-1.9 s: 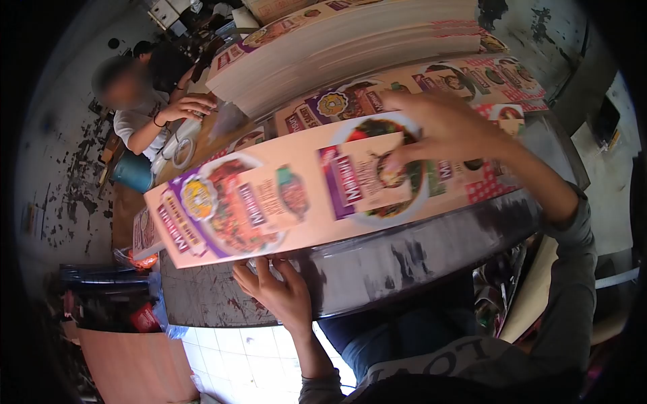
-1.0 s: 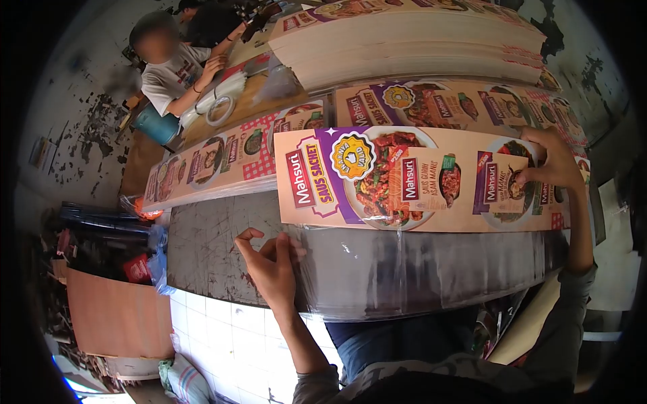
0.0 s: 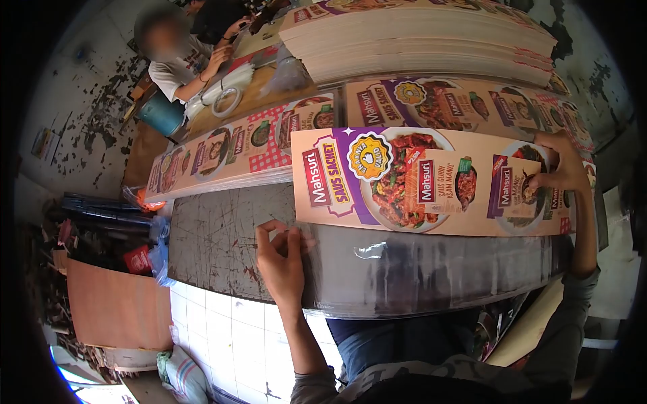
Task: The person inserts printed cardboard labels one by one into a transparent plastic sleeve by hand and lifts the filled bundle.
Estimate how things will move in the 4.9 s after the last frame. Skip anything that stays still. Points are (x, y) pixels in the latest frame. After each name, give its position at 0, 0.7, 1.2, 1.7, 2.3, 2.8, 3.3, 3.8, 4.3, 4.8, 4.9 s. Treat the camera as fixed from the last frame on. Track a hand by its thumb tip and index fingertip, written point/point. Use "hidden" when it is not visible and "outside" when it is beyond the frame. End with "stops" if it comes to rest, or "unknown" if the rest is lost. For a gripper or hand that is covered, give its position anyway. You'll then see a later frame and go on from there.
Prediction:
printed Mahsuri cardboard label: (457, 184) (463, 183) (465, 185) (462, 190) (462, 221) (469, 219) (469, 219) (469, 219) (469, 219) (449, 238) (450, 241)
transparent plastic sleeve: (450, 270) (449, 270) (450, 269) (450, 270) (454, 265) (479, 258) (478, 258) (478, 258) (471, 256) (450, 243) (451, 243)
left hand: (292, 229)/(284, 228) (297, 231)/(290, 218) (298, 230)/(292, 222) (295, 232)/(289, 225) (297, 230)/(291, 225) (297, 234)/(298, 230) (294, 233)/(296, 230) (294, 233)/(294, 229) (295, 239)/(294, 224) (292, 236)/(282, 224) (291, 236)/(281, 223)
right hand: (533, 189)/(535, 159) (532, 178)/(535, 157) (533, 176)/(548, 163) (534, 184)/(543, 164) (514, 181)/(527, 168) unknown

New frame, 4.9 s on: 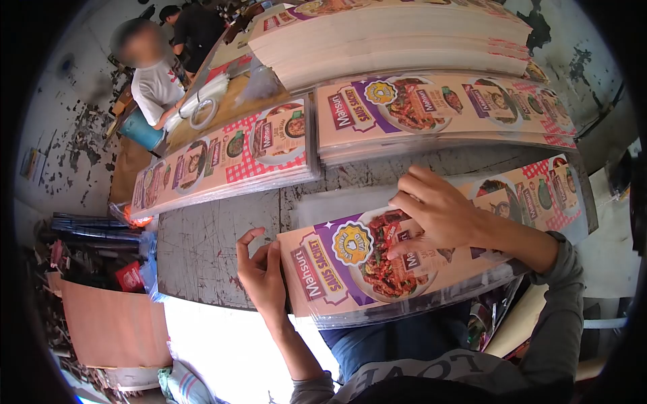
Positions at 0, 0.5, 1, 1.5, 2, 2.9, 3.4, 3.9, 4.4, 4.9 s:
printed Mahsuri cardboard label: (430, 237) (441, 226) (440, 229) (443, 239) (441, 241) (441, 250) (443, 247) (436, 248) (447, 250) (444, 231)
transparent plastic sleeve: (430, 240) (444, 233) (441, 229) (443, 229) (441, 231) (441, 239) (444, 237) (435, 235) (447, 237) (444, 223)
left hand: (271, 244)/(260, 231) (285, 246)/(251, 209) (320, 241)/(307, 209) (320, 239)/(304, 217) (313, 235)/(298, 223) (300, 228)/(289, 225) (295, 225)/(288, 224) (278, 242)/(260, 224) (272, 287)/(254, 244) (270, 317)/(269, 269)
right hand: (396, 256)/(399, 205) (520, 236)/(520, 171) (518, 220)/(530, 162) (518, 215)/(536, 177) (522, 202)/(539, 177) (536, 188)/(551, 181) (557, 180)/(570, 180) (559, 178)/(571, 179) (561, 177)/(568, 172) (562, 172)/(568, 171)

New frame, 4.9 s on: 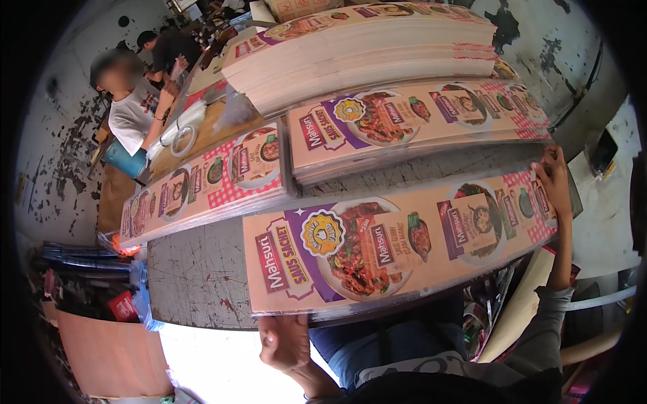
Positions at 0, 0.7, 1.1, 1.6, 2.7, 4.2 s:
printed Mahsuri cardboard label: (422, 236) (421, 235) (421, 237) (431, 233) (436, 225) (422, 111)
transparent plastic sleeve: (420, 229) (419, 227) (418, 227) (427, 224) (433, 217) (422, 108)
left hand: (261, 334)/(257, 288) (295, 300)/(304, 270) (294, 303)/(302, 273) (315, 309)/(301, 275) (306, 309)/(303, 275) (370, 273)/(344, 232)
right hand: (537, 163)/(544, 161) (400, 360)/(379, 337) (385, 332)/(369, 297) (465, 288)/(420, 262) (554, 220)/(537, 205) (378, 21)/outside

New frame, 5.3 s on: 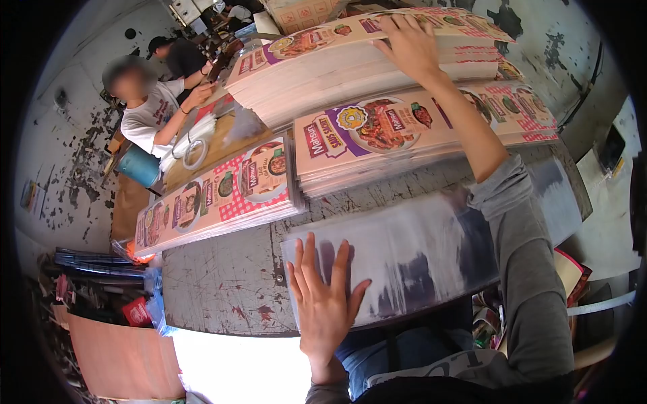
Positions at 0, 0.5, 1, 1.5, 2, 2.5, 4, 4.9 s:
printed Mahsuri cardboard label: (354, 29) (352, 29) (351, 29) (350, 28) (350, 28) (349, 28) (436, 198) (439, 234)
left hand: (369, 281)/(346, 247) (353, 266)/(324, 233) (352, 271)/(325, 244) (352, 271)/(328, 246) (352, 272)/(329, 246) (352, 273)/(329, 247) (334, 270)/(318, 253) (325, 281)/(319, 264)
right hand: (375, 39)/(383, 21) (376, 40)/(384, 23) (376, 40)/(383, 23) (376, 40)/(384, 25) (377, 41)/(384, 24) (378, 41)/(385, 25) (493, 216)/(477, 183) (478, 227)/(495, 180)

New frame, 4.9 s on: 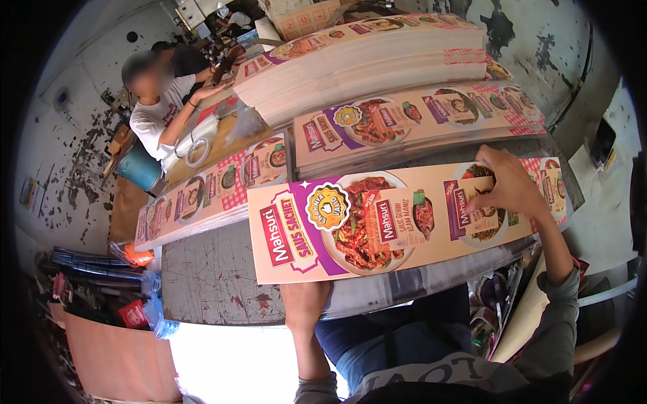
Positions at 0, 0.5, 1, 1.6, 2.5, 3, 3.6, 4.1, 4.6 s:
printed Mahsuri cardboard label: (430, 215) (313, 142) (197, 189) (418, 178) (417, 173) (421, 172) (419, 173) (417, 175) (419, 201)
transparent plastic sleeve: (430, 278) (430, 278) (430, 278) (421, 246) (395, 244) (396, 249) (398, 250) (406, 251) (411, 252)
left hand: (323, 268)/(317, 250) (340, 260)/(328, 260) (328, 258)/(312, 261) (304, 249)/(276, 245) (277, 233)/(270, 227) (276, 232)/(272, 226) (277, 230)/(272, 222) stops
right hand: (468, 211)/(482, 167) (368, 127)/(398, 90) (229, 167)/(270, 127) (457, 165)/(462, 135) (466, 159)/(461, 126) (470, 159)/(463, 124) (463, 158)/(470, 131) (460, 159)/(463, 129) (455, 176)/(468, 151)

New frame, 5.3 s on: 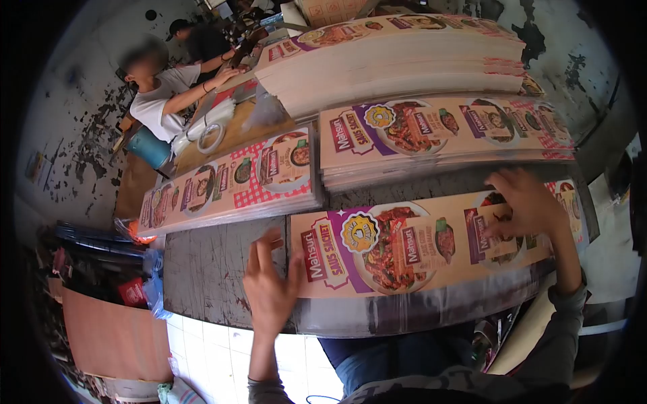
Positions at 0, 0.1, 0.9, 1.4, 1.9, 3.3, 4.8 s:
printed Mahsuri cardboard label: (449, 242) (452, 246) (450, 256) (452, 267) (451, 273) (444, 267) (442, 266)
transparent plastic sleeve: (443, 273) (443, 273) (450, 268) (451, 263) (450, 265) (441, 260) (442, 256)
left hand: (299, 254)/(276, 235) (322, 272)/(300, 244) (364, 284)/(343, 229) (359, 276)/(336, 245) (344, 267)/(330, 254) (307, 262)/(298, 257) (285, 228)/(278, 227)
right hand: (489, 235)/(494, 189) (494, 260)/(491, 198) (487, 260)/(481, 204) (485, 270)/(486, 220) (483, 263)/(484, 221) (511, 244)/(516, 201) (562, 174)/(566, 178)

